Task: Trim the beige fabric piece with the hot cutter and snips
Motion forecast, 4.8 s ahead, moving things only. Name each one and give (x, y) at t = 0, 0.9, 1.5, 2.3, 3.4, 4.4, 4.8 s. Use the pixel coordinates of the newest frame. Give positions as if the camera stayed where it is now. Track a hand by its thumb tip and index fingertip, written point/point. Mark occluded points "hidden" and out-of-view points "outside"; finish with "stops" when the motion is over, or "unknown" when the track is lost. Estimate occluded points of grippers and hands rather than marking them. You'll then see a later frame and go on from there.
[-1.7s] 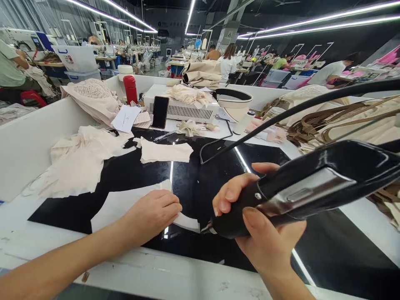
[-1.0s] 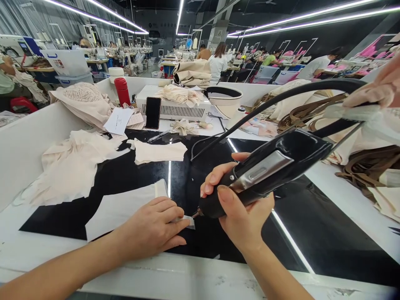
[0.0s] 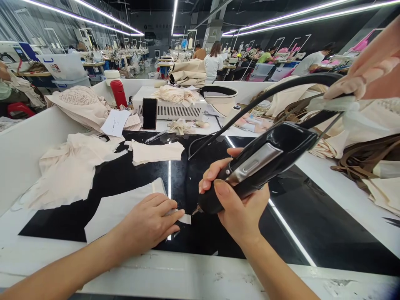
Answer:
black hot cutter: (259, 165) (268, 172) (274, 174) (272, 179) (244, 160) (253, 173) (267, 176)
left hand: (179, 223)/(183, 214) (179, 225)/(183, 214) (186, 235)/(188, 228) (178, 221)/(179, 224) (179, 220)/(180, 225) stops
right hand: (212, 176)/(229, 154) (213, 184)/(232, 159) (219, 190)/(236, 163) (220, 188)/(238, 163) (198, 169)/(218, 153) (199, 184)/(219, 162) (212, 185)/(233, 163)

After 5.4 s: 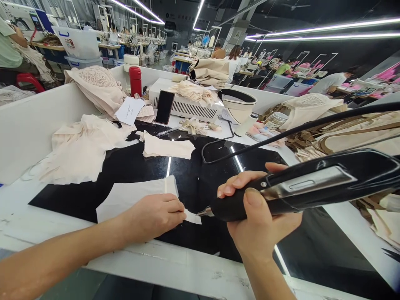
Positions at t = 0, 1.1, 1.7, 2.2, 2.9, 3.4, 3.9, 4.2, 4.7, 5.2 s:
beige fabric piece: (136, 193) (181, 201) (162, 220) (159, 220) (158, 220) (158, 220) stops
black hot cutter: (306, 185) (294, 164) (263, 157) (255, 159) (255, 159) (250, 159) (249, 160) (254, 163) (259, 174) (257, 174)
left hand: (181, 215)/(181, 221) (172, 206)/(171, 211) (182, 213)/(192, 196) (175, 211)/(181, 198) (176, 213)/(181, 200) (176, 213)/(183, 200) (177, 214)/(187, 197) stops
right hand: (242, 181)/(269, 167) (242, 162)/(266, 154) (218, 164)/(248, 162) (217, 162)/(237, 156) (217, 162)/(232, 158) (215, 163)/(229, 158) (215, 163)/(229, 160) (214, 168)/(231, 165) (215, 175)/(231, 170) (217, 176)/(232, 170)

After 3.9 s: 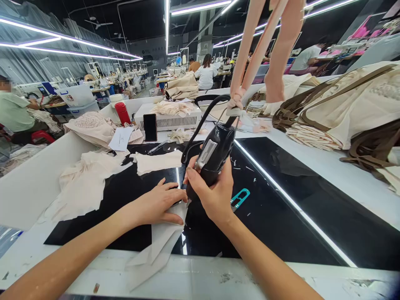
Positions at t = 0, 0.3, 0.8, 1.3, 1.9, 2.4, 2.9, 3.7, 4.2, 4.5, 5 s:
beige fabric piece: (162, 236) (163, 237) (163, 238) (163, 239) (164, 256) (163, 239) (168, 244) (172, 245) stops
black hot cutter: (212, 157) (215, 158) (218, 166) (217, 167) (239, 158) (236, 160) (252, 178) (198, 147) (194, 147) (195, 147) (205, 151)
left hand: (181, 225)/(187, 205) (181, 225)/(187, 207) (181, 224)/(189, 206) (181, 226)/(189, 205) (169, 225)/(175, 233) (161, 203)/(173, 202) (164, 210)/(172, 210) (166, 216)/(176, 213) (164, 216)/(176, 213) (166, 216)/(176, 213) (162, 216)/(176, 213)
right hand: (187, 166)/(199, 160) (185, 170)/(200, 164) (185, 176)/(200, 168) (188, 177)/(200, 169) (201, 169)/(221, 155) (201, 173)/(218, 153) (209, 184)/(227, 164) (171, 158)/(190, 144) (168, 159)/(185, 145) (169, 160)/(185, 146) (177, 163)/(193, 148)

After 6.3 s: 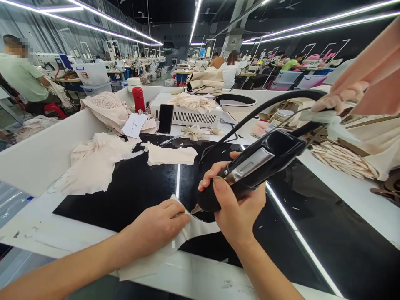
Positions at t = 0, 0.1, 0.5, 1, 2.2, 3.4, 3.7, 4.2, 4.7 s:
beige fabric piece: (172, 246) (172, 246) (171, 246) (172, 245) (175, 211) (173, 207) (170, 238) (167, 235) (164, 238)
black hot cutter: (253, 167) (249, 167) (245, 167) (279, 172) (312, 187) (258, 172) (268, 170) (278, 158) (278, 158)
left hand: (180, 221)/(187, 222) (180, 221)/(187, 222) (180, 221)/(187, 222) (178, 222)/(186, 223) (195, 238)/(198, 230) (197, 238)/(201, 228) (177, 205)/(175, 209) (173, 204)/(171, 206) (187, 207)/(173, 209)
right hand: (209, 173)/(230, 167) (207, 172)/(227, 167) (204, 172)/(225, 166) (223, 177)/(250, 162) (243, 188)/(267, 173) (211, 177)/(236, 163) (216, 176)/(241, 162) (233, 208)/(232, 184) (253, 215)/(252, 220)

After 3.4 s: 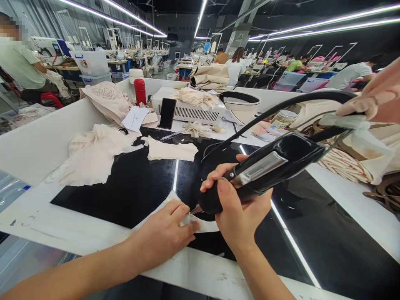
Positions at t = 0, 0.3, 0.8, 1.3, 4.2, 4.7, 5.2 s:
beige fabric piece: (172, 202) (168, 231) (165, 228) (163, 231) outside stops
black hot cutter: (264, 170) (276, 168) (290, 159) stops
teal thread snips: (264, 205) (264, 205) (264, 205) (286, 231) hidden hidden outside
left hand: (194, 232)/(199, 223) (176, 200)/(173, 204) (171, 199)/(170, 201) (187, 202)/(172, 204) (200, 292)/(179, 277) stops
right hand: (214, 173)/(240, 160) (219, 172)/(246, 160) (231, 205)/(232, 182) (251, 212)/(249, 217) unknown

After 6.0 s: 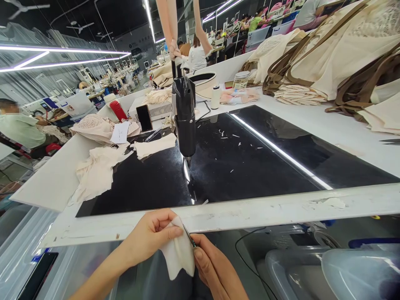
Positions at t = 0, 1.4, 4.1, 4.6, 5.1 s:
beige fabric piece: (178, 252) (180, 257) (161, 204) (154, 200) (135, 173)
teal thread snips: (192, 242) (191, 239) (230, 168) stops
right hand: (193, 243)/(181, 248) (191, 240)/(179, 251) (159, 199)/(169, 193) (133, 183)/(141, 173) (135, 177)/(148, 174)

